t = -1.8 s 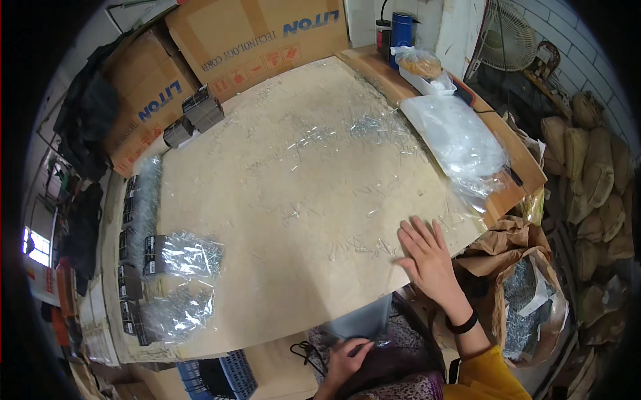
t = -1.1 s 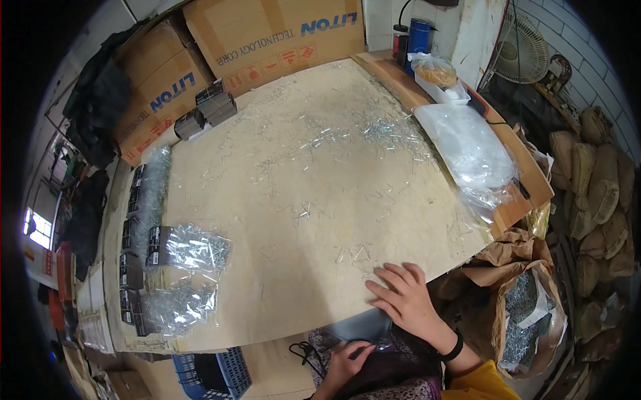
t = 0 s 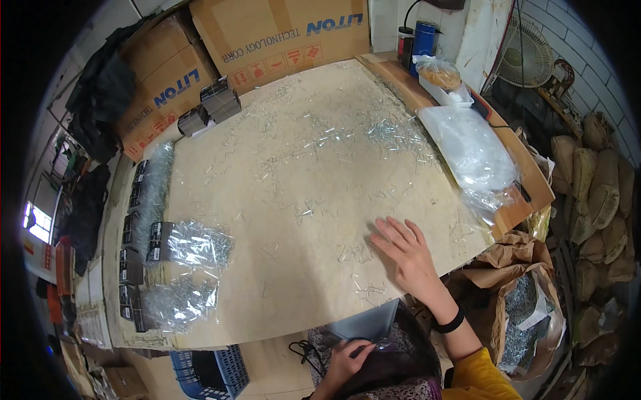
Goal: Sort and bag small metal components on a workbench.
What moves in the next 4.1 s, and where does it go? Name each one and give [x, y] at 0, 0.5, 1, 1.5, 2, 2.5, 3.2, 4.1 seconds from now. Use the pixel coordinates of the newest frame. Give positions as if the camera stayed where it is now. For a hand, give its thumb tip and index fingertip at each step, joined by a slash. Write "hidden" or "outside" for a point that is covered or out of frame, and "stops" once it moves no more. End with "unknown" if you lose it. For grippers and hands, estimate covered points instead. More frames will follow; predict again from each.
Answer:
grey plastic scoop tray: [365, 323] [365, 323] [353, 327] [365, 320] [368, 319] [370, 318] [365, 320] [350, 325]
right hand: [396, 255]/[379, 234] [415, 217]/[400, 192] [360, 321]/[340, 294] [368, 257]/[358, 229] [348, 285]/[329, 258] [360, 285]/[343, 264] [396, 295]/[378, 281] [369, 331]/[356, 321]

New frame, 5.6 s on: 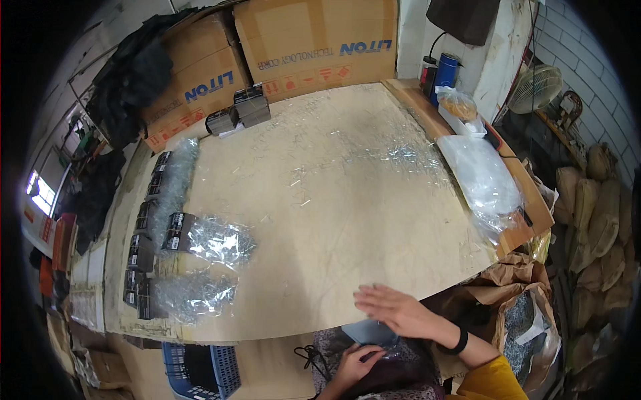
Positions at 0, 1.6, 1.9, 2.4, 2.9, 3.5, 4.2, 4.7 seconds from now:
right hand: [380, 313]/[359, 301] [387, 274]/[380, 256] [373, 308]/[362, 291] [396, 278]/[378, 260] [381, 310]/[364, 294] [379, 324]/[372, 300] [364, 318]/[361, 291] [377, 298]/[352, 284]

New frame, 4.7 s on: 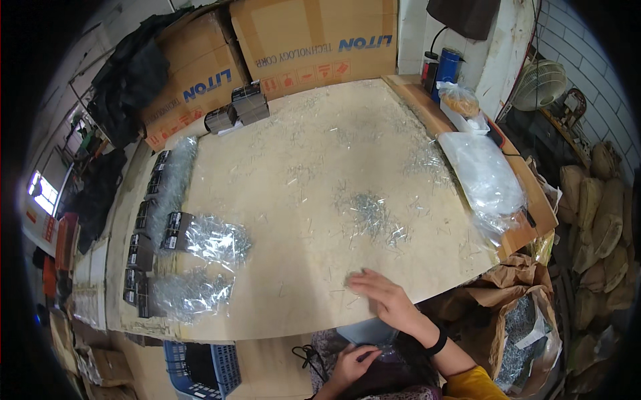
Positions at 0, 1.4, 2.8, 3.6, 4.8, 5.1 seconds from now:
grey plastic scoop tray: [367, 333] [376, 329] [379, 328] [379, 328] [379, 328] hidden
left hand: [378, 353]/[375, 349] [379, 355]/[378, 351] [223, 289]/[197, 270] [259, 277]/[242, 258] [196, 242]/[186, 228] [211, 239]/[205, 240]
right hand: [376, 299]/[351, 285] [392, 355]/[388, 344] [395, 256]/[378, 226] [262, 251]/[254, 230] [286, 254]/[271, 218] [254, 257]/[239, 216]

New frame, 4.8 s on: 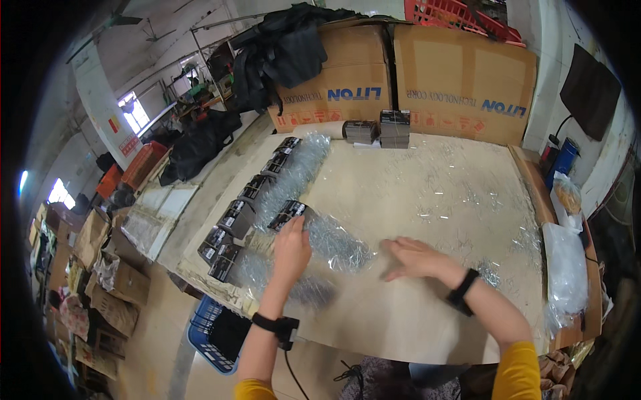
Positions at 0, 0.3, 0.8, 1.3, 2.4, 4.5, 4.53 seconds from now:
stack of clear bags of metal pins: [338, 245] [336, 242] [332, 238] [324, 237] [333, 247] [347, 147] [345, 147]
left hand: [307, 236]/[302, 219] [317, 238]/[309, 236] [324, 243]/[322, 239] [317, 239]/[292, 239] [327, 237]/[313, 241] [361, 365]/[362, 350] [361, 365]/[361, 350]
right hand: [389, 282]/[387, 245] [354, 272]/[352, 229] [349, 270]/[328, 213] [345, 265]/[324, 212] [349, 270]/[323, 230] [348, 158]/[350, 138] [347, 158]/[348, 138]

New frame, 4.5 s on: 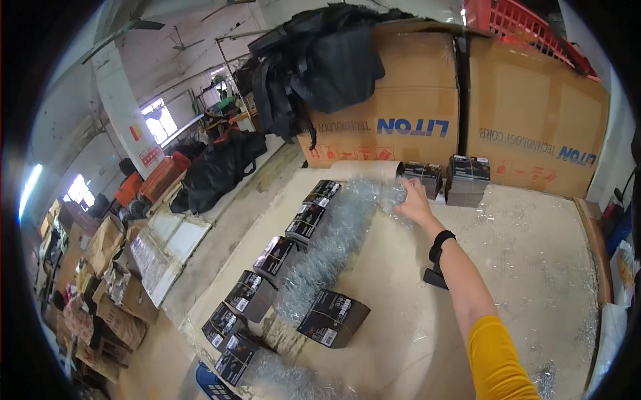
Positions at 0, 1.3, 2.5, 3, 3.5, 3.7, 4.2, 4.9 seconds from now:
right hand: [395, 211]/[398, 184] [387, 227]/[413, 187] [385, 241]/[404, 228] [391, 218]/[391, 196] [379, 316]/[368, 285] [411, 277]/[411, 247] [474, 217]/[482, 202] [531, 315]/[540, 293]

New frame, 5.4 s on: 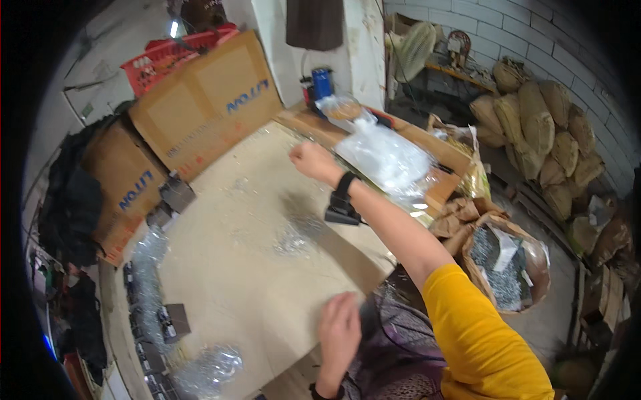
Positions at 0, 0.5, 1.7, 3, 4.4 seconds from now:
left hand: [357, 310]/[356, 299] [377, 299]/[369, 285] [413, 319]/[407, 311] [443, 296]/[434, 269] [453, 310]/[454, 311]
right hand: [296, 160]/[295, 160] [293, 153]/[287, 151] [457, 93]/[439, 94] [365, 210]/[361, 202] [343, 385]/[341, 377]

